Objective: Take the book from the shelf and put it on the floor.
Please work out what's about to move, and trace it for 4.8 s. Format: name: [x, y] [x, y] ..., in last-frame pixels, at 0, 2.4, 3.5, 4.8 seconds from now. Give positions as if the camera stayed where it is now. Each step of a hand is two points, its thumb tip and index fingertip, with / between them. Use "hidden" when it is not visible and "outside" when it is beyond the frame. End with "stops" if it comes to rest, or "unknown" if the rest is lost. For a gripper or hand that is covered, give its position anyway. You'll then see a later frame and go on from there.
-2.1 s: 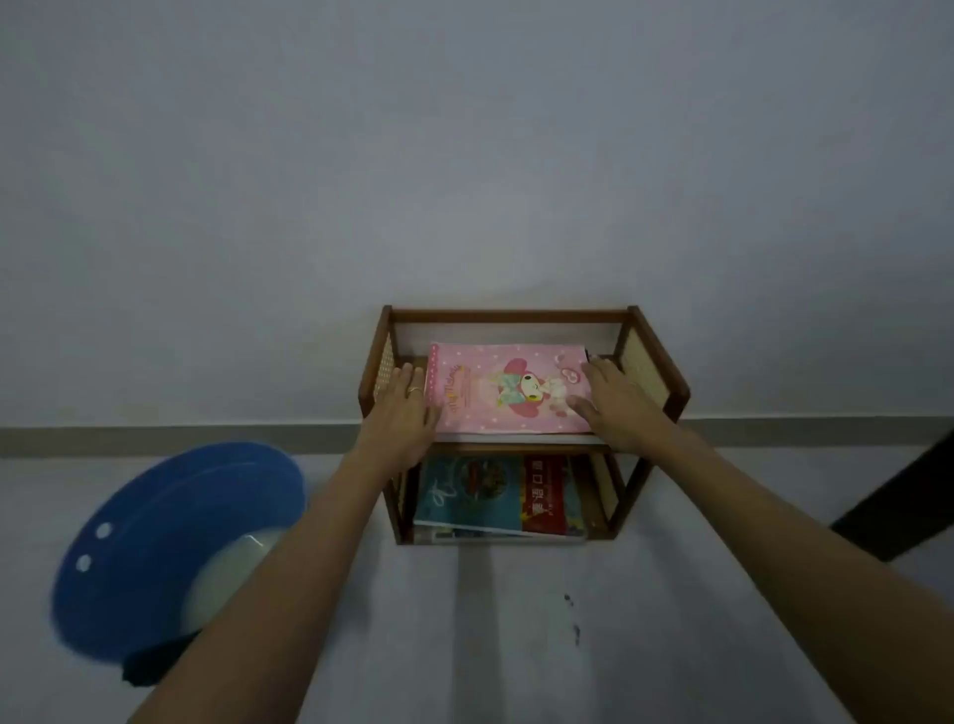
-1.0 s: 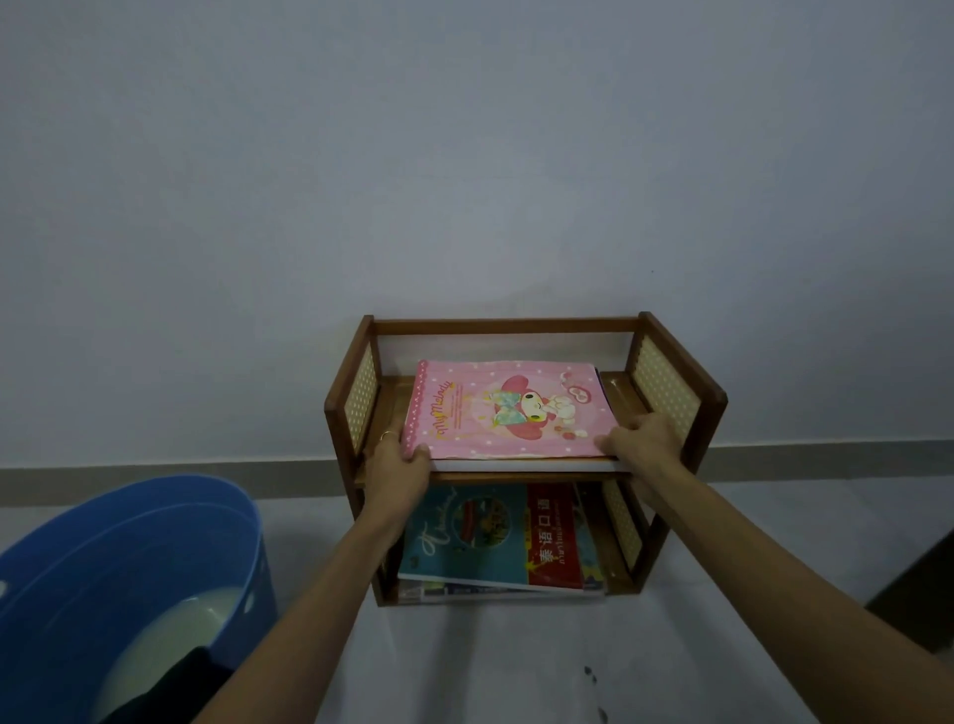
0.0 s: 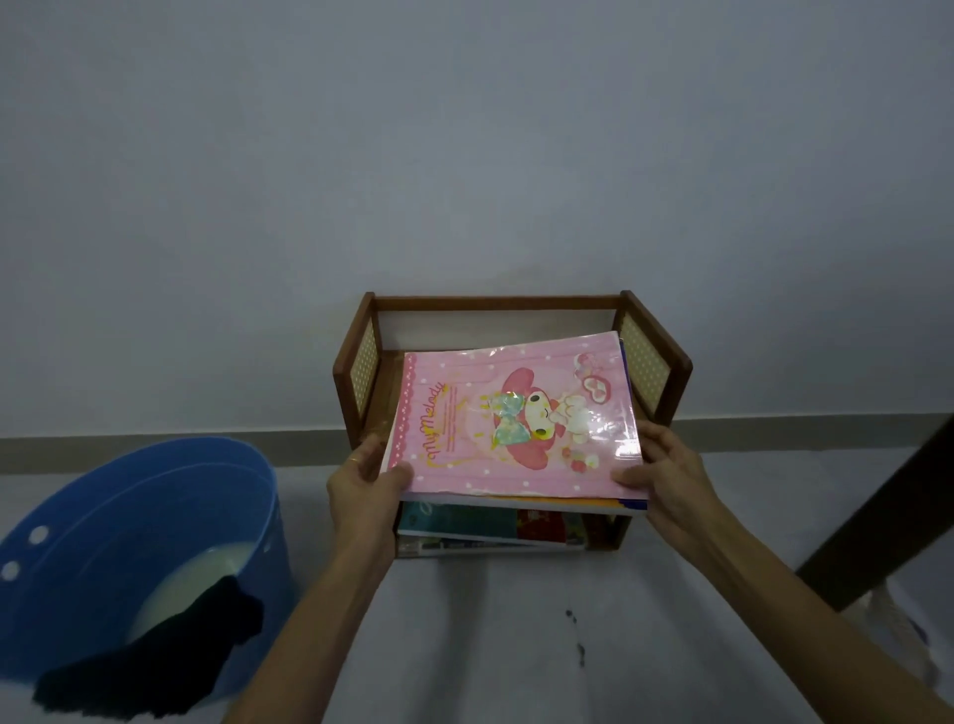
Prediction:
pink My Melody book stack: [516, 422] [490, 718] [580, 708] [599, 716]
teal and red Thailand book stack: [492, 527] [492, 527] [492, 527] [483, 501]
left hand: [409, 472]/[396, 433] outside/[413, 719] [521, 676]/[516, 653] [471, 526]/[469, 529]
right hand: [608, 477]/[621, 429] [578, 701]/[583, 645] outside/[668, 688] [554, 526]/[563, 518]

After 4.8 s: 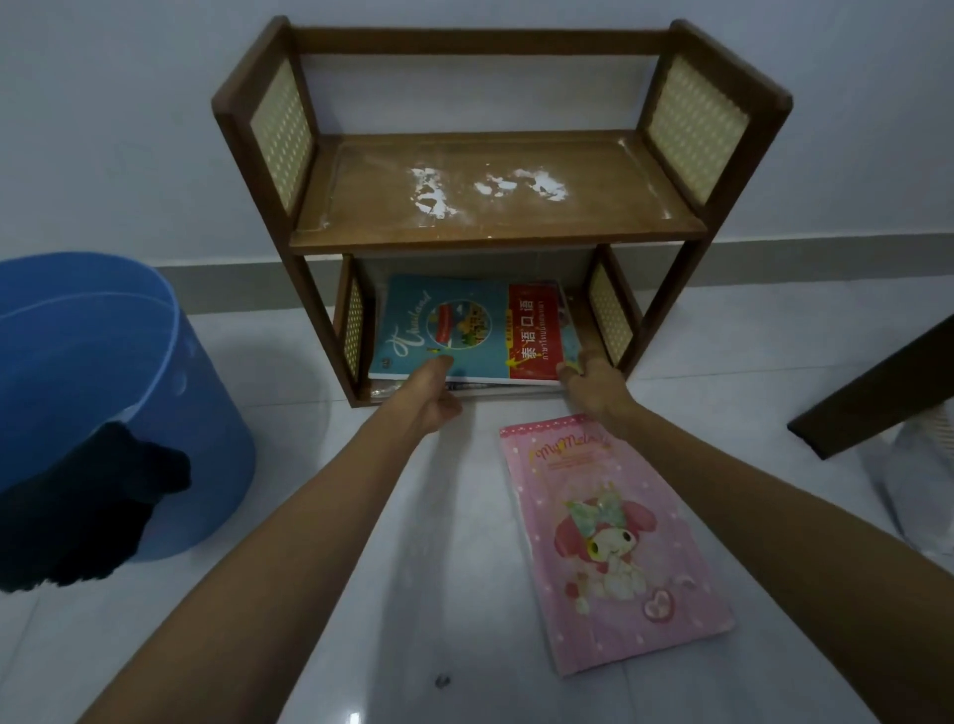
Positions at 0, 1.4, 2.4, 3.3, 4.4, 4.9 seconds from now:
teal and red Thailand book stack: [474, 333] [476, 372] [415, 511] [396, 543] [409, 542] [409, 542]
left hand: [460, 363]/[457, 366] [443, 395]/[436, 386] [327, 499]/[341, 493] [327, 505]/[333, 488] [352, 324]/[282, 301] [358, 319]/[272, 294]
right hand: [559, 362]/[568, 354] [605, 368]/[573, 389] [528, 473]/[524, 505] [440, 561]/[490, 609] [628, 330]/[685, 296] [618, 319]/[702, 282]

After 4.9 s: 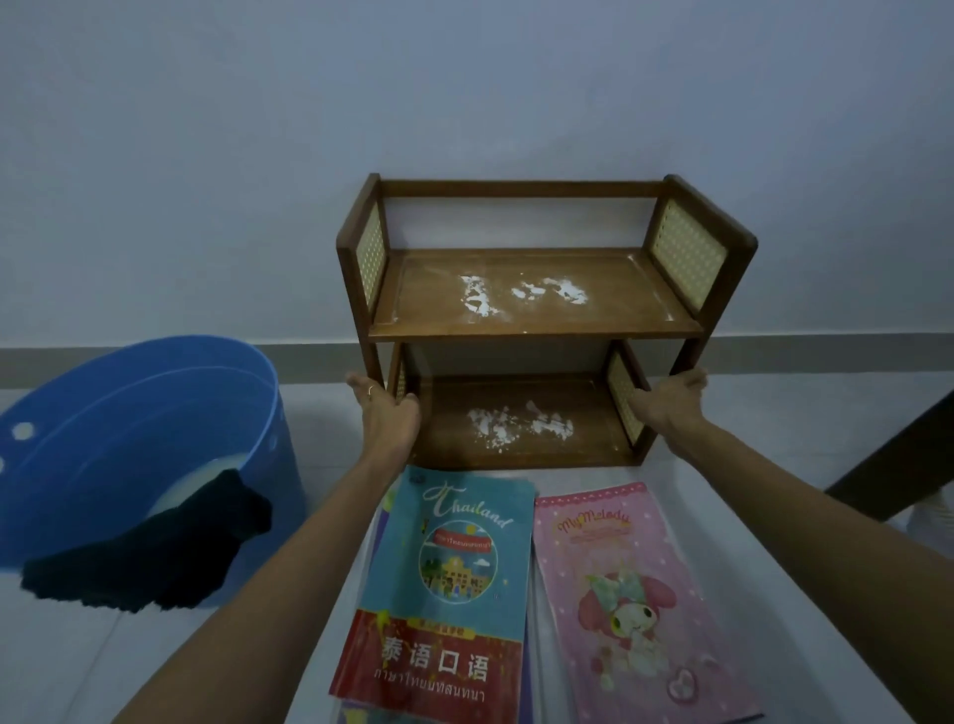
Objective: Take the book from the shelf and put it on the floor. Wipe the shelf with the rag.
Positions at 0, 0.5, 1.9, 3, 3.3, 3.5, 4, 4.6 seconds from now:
dark rag: [157, 552] [157, 552] [149, 474] [437, 326] [460, 301] [458, 293] [449, 295] [538, 278]
left hand: [414, 391]/[347, 369] [206, 391]/[209, 348] outside/[9, 445] [365, 228]/[354, 188] [367, 230]/[356, 185] [366, 227]/[354, 181] [360, 235]/[350, 186] [363, 232]/[357, 179]
right hand: [632, 399]/[704, 370] [365, 409]/[381, 314] [67, 439]/[71, 447] [385, 316]/[394, 283] [388, 297]/[397, 257] [387, 293]/[396, 255] [379, 316]/[397, 248] [506, 268]/[510, 231]

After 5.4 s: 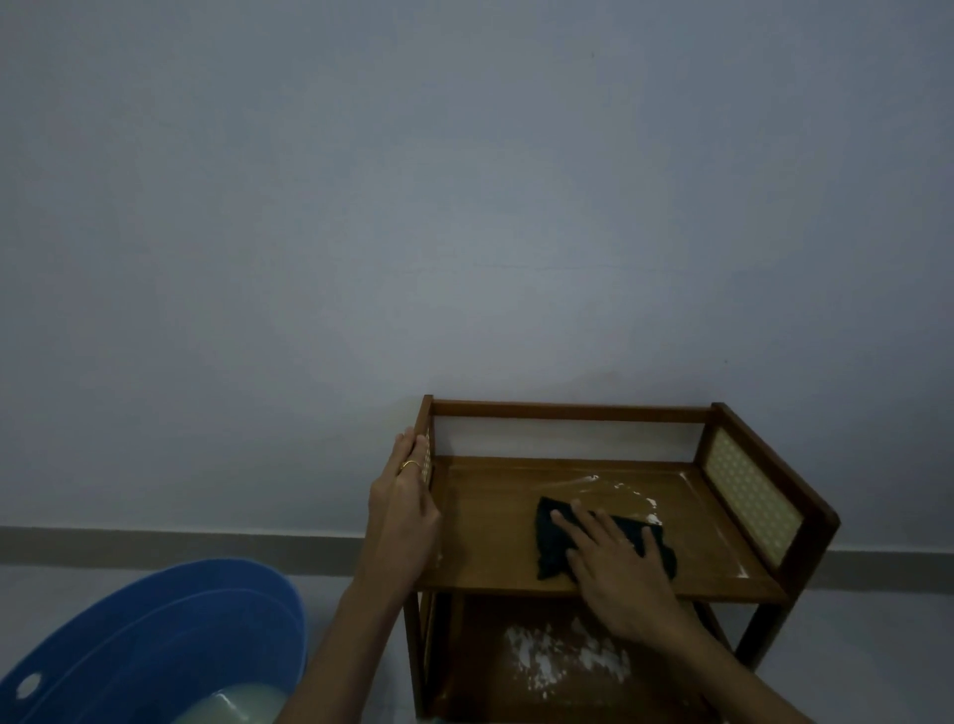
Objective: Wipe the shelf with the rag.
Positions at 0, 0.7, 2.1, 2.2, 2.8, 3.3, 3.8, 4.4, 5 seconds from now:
dark rag: [599, 539] [578, 528] [555, 481] [577, 480] [664, 518] [653, 509] [579, 530] [562, 557] [712, 545]
right hand: [568, 544]/[556, 502] [543, 535]/[535, 491] [529, 492]/[511, 455] [556, 491]/[532, 456] [660, 530]/[618, 493] [646, 522]/[602, 482] [560, 551]/[527, 505] [544, 586]/[512, 540] [678, 543]/[670, 510]

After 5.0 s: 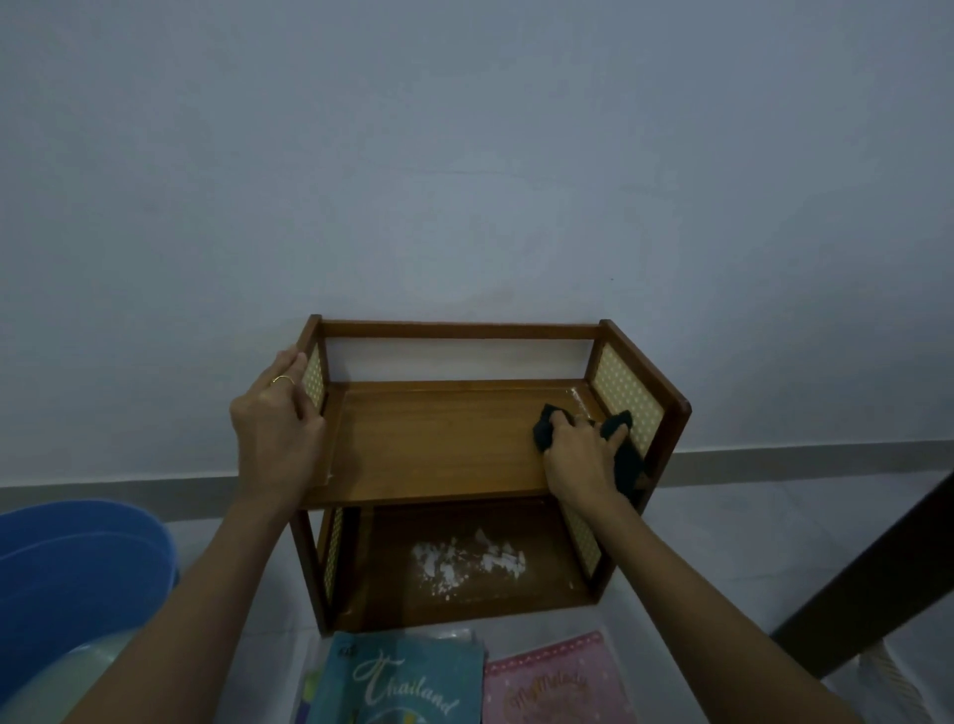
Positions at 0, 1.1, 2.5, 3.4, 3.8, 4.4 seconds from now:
dark rag: [590, 446] [569, 397] [349, 436] [287, 374] [323, 310] [374, 315]
left hand: [295, 392]/[297, 356] [301, 390]/[300, 356] [270, 374]/[269, 341] [249, 374]/[223, 364] [310, 354]/[281, 311] [318, 375]/[297, 317]
right hand: [561, 446]/[557, 419] [561, 400]/[544, 368] [361, 425]/[338, 413] [310, 370]/[275, 343] [297, 336]/[286, 292] [373, 342]/[344, 312]

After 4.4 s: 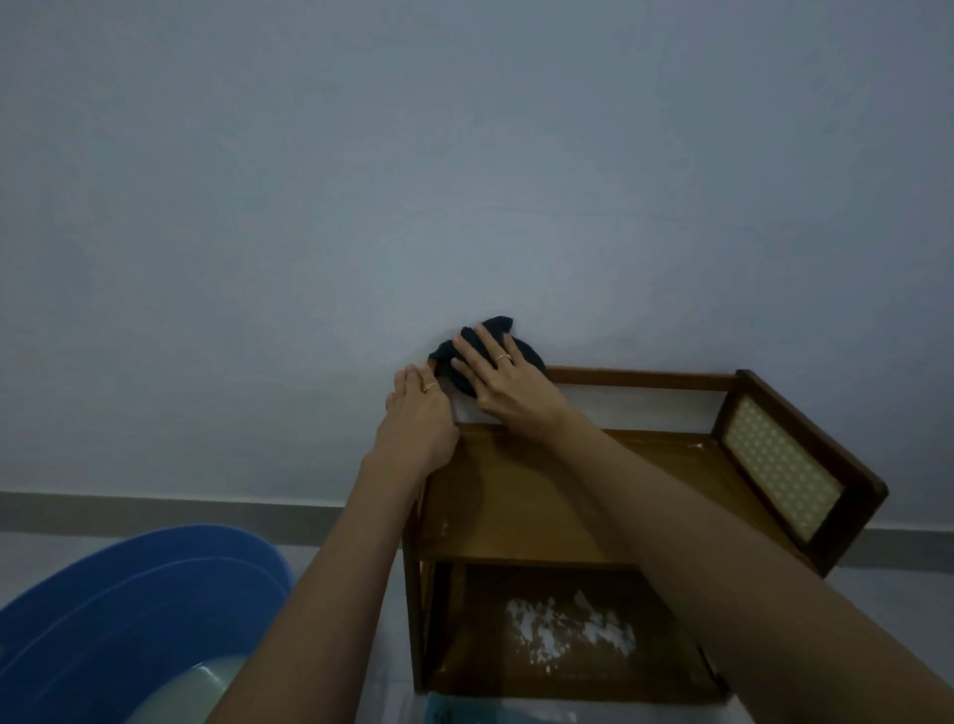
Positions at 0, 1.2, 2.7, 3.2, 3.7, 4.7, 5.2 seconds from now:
dark rag: [489, 357] [684, 369] [845, 441] [892, 492] [804, 528] [770, 533] [764, 550]
left hand: [438, 418]/[419, 357] [432, 408]/[420, 358] [608, 492]/[573, 449] stops
right hand: [487, 384]/[460, 354] [669, 403]/[639, 377] [789, 458]/[777, 429] [826, 513]/[811, 472] [787, 629]/[762, 551] [743, 546]/[717, 504] [727, 575]/[711, 522]

